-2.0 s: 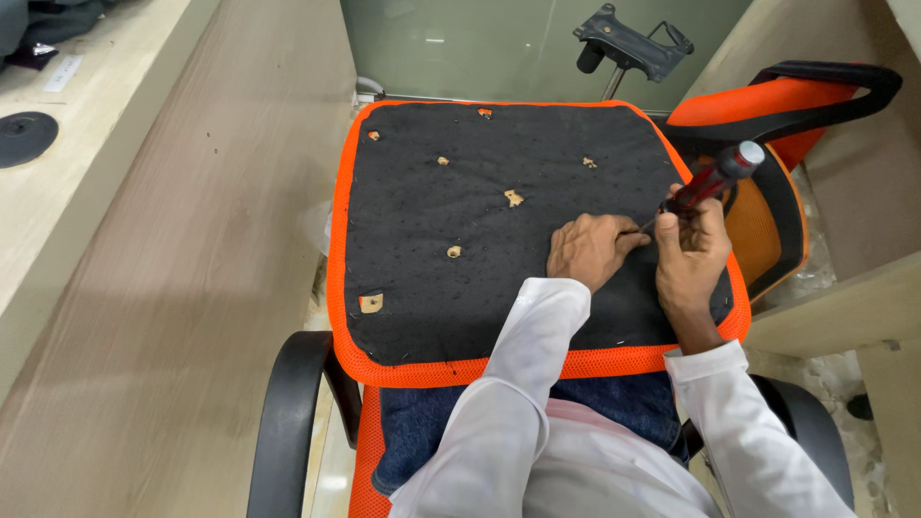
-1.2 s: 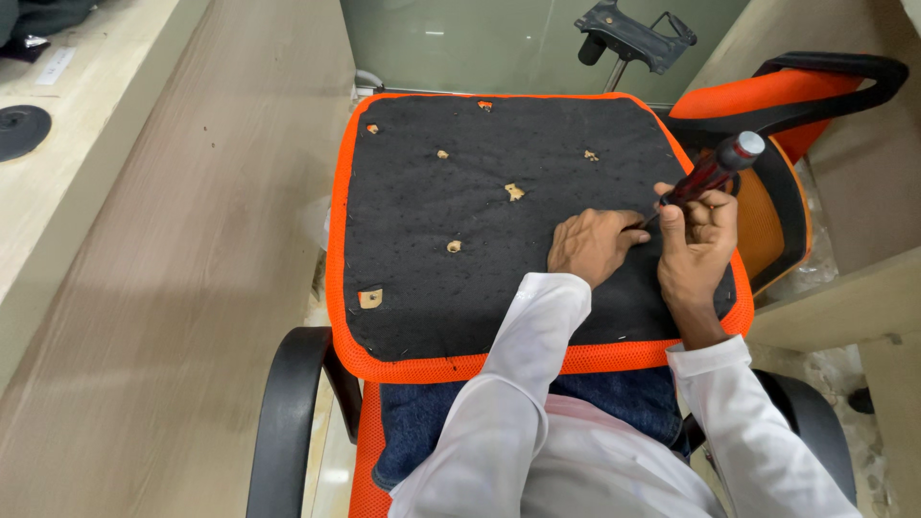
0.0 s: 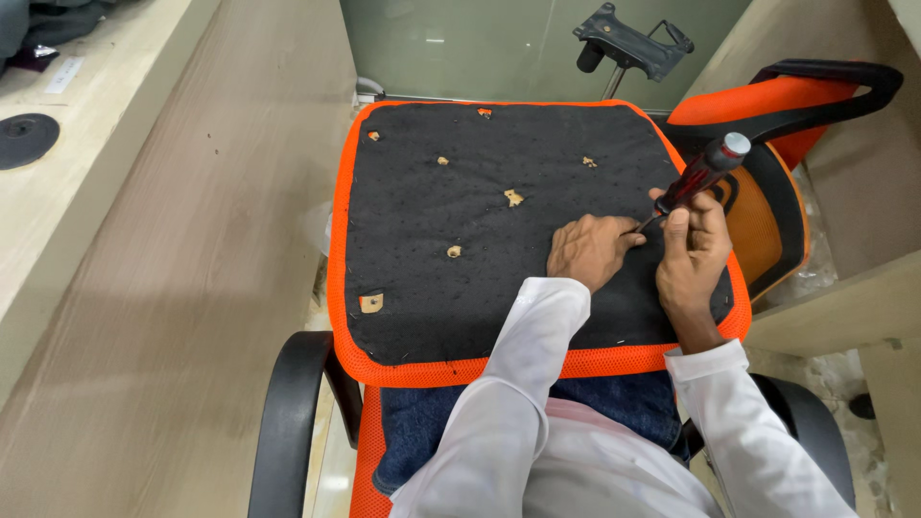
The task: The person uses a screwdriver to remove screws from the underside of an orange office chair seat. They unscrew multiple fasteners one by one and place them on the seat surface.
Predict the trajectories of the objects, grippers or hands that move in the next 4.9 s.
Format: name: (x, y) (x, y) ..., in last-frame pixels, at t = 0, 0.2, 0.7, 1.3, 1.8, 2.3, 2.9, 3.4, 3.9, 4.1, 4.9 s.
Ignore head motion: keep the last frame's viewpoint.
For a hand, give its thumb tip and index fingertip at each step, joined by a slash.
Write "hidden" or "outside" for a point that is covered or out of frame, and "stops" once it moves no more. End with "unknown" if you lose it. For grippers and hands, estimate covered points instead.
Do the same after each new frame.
red-handled screwdriver: (692, 180) (699, 191) (698, 188) (694, 189) (705, 195) (688, 187) (691, 188) (695, 186) (693, 182) (691, 192) (687, 187)
right hand: (673, 208)/(679, 193) (654, 214)/(674, 197) (658, 211)/(673, 195) (650, 212)/(671, 206) (654, 213)/(679, 191) (662, 213)/(664, 204) (660, 215)/(677, 198) (671, 211)/(672, 194) (670, 211)/(672, 192) (653, 216)/(665, 200) (666, 212)/(667, 200)

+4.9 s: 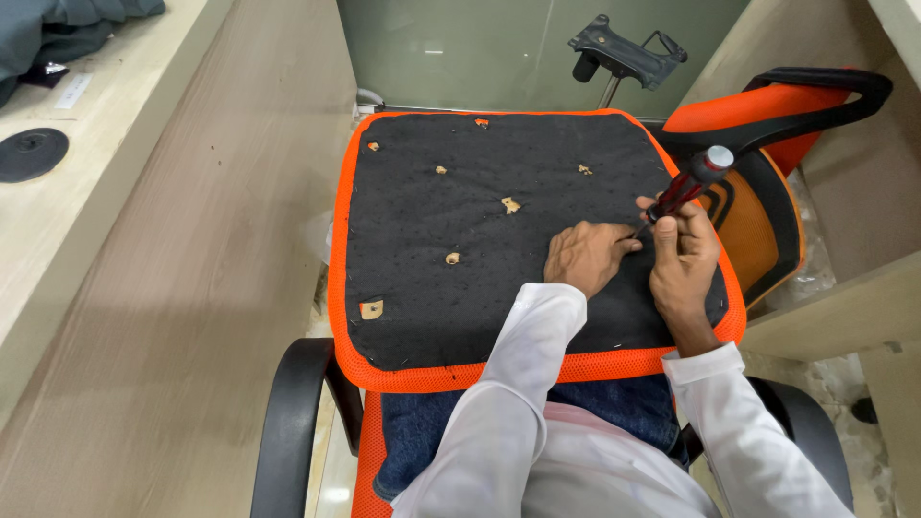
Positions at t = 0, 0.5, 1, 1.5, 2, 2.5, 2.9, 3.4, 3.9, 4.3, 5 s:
right hand: (661, 215)/(661, 202) (664, 214)/(666, 202) (656, 216)/(666, 205) (662, 215)/(666, 200) (664, 214)/(669, 198) (670, 215)/(679, 195) (658, 215)/(667, 197) (662, 214)/(671, 196) (657, 215)/(669, 203) (667, 212)/(672, 190) (648, 222)/(665, 207)

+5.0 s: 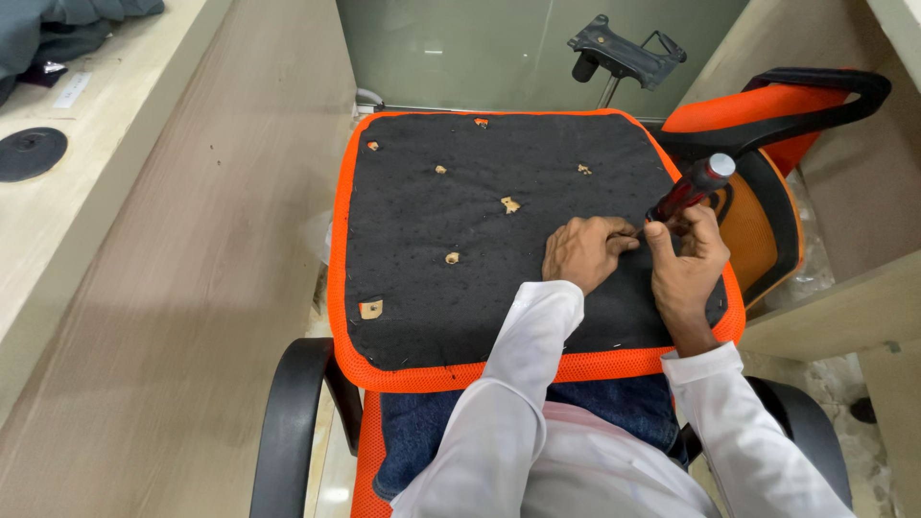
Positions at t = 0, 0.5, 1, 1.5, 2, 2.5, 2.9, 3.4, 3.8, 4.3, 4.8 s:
red-handled screwdriver: (684, 193) (692, 188) (693, 188) (690, 190) (688, 189) (688, 189) (688, 189) (694, 185) stops
left hand: (639, 239)/(633, 233) (640, 236)/(635, 228) (642, 245)/(634, 230) (625, 252)/(623, 238) (594, 262)/(610, 244) (533, 212)/(525, 193) (508, 170)/(504, 162) (619, 224)/(636, 188) (643, 227)/(649, 218) stops
right hand: (647, 221)/(665, 206) (664, 214)/(670, 191) (664, 213)/(671, 190) (662, 212)/(670, 190) (663, 211)/(670, 190) (665, 210)/(671, 191) (664, 209)/(670, 190) (668, 209)/(672, 189) (660, 210)/(673, 191) (667, 205)/(674, 183) (668, 207)/(671, 189)

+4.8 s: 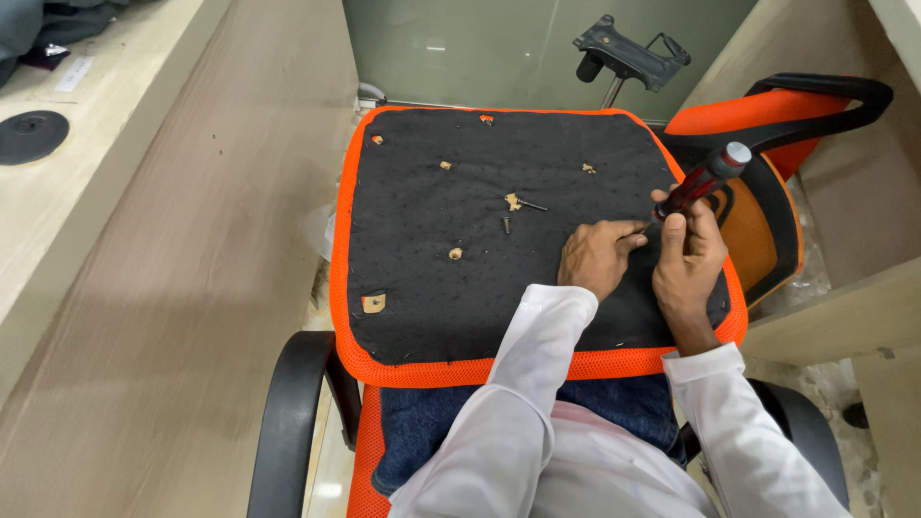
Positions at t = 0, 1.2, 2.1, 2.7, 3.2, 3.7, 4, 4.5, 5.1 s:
right hand: (670, 211)/(673, 193) (668, 211)/(667, 190) (651, 215)/(670, 201) (645, 218)/(669, 205) (656, 214)/(668, 195) (664, 214)/(665, 194) (662, 215)/(678, 193) (652, 217)/(681, 198) (661, 215)/(680, 198)

